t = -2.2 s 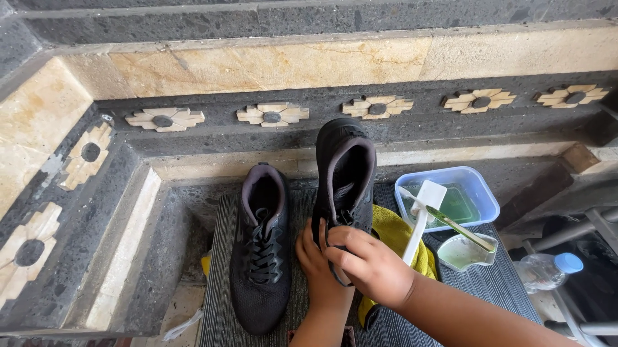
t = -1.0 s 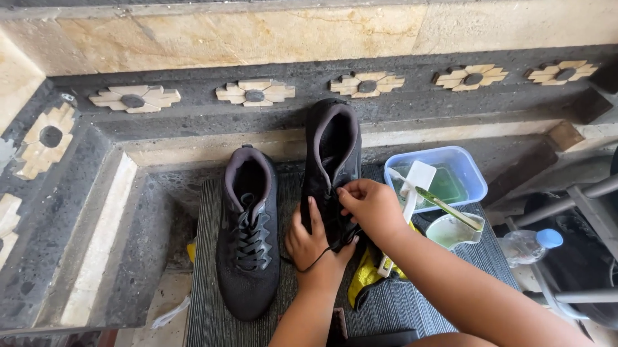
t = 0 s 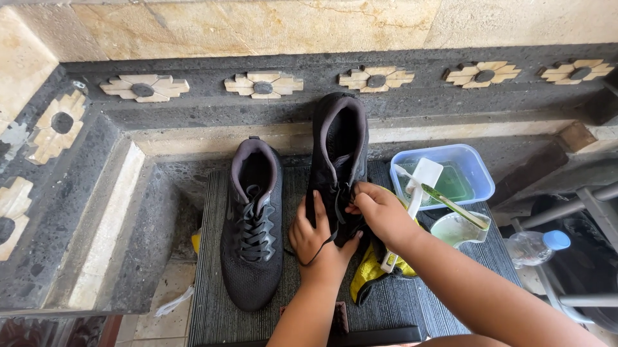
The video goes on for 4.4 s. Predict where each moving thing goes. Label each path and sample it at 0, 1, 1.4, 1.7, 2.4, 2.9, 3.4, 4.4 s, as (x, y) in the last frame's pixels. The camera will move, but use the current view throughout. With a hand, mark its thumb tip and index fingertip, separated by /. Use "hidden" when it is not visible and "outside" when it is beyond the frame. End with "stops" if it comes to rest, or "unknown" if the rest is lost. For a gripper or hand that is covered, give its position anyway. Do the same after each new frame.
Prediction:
right hand: (355, 199)/(345, 206) (355, 195)/(356, 199) (354, 201)/(356, 204) (353, 203)/(355, 205) (346, 191)/(359, 198) (350, 194)/(356, 198) (353, 197)/(360, 202) (350, 190)/(360, 195)

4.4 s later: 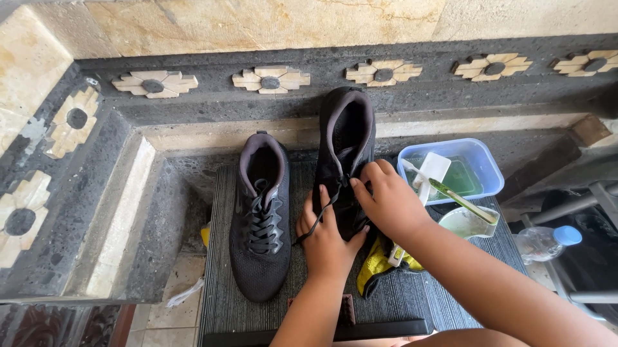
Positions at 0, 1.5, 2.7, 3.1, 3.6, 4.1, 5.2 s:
right hand: (357, 182)/(366, 187) (360, 226)/(360, 219) (353, 180)/(355, 179) (346, 201)/(357, 198) (361, 199)/(359, 203) (366, 196)/(372, 207) (357, 183)/(362, 178)

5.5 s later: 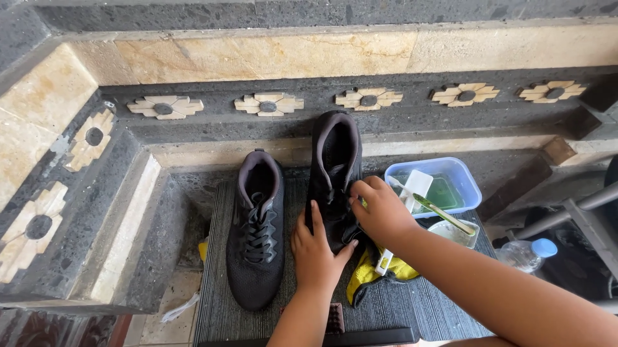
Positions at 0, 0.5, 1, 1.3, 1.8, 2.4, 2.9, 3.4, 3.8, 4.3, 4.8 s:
right hand: (354, 199)/(353, 196) (361, 211)/(362, 210) (364, 217)/(362, 216) (361, 217)/(359, 215) (350, 197)/(357, 195) (358, 202)/(365, 207) (349, 195)/(358, 190) (355, 195)/(357, 195) (364, 196)/(355, 195) (370, 197)/(351, 193) (370, 194)/(360, 199)

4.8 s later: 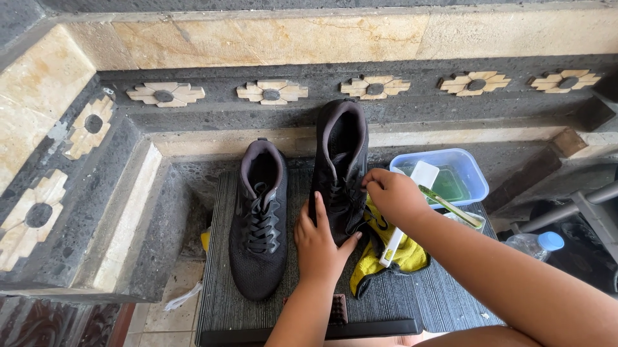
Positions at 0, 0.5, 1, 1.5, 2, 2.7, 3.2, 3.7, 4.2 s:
right hand: (375, 185)/(364, 190) (347, 196)/(354, 201) (339, 194)/(343, 187) (331, 195)/(335, 184) (334, 194)/(339, 190) (343, 210)/(346, 208) (328, 201)/(333, 186) (337, 191)/(345, 189) (338, 195)/(347, 189)

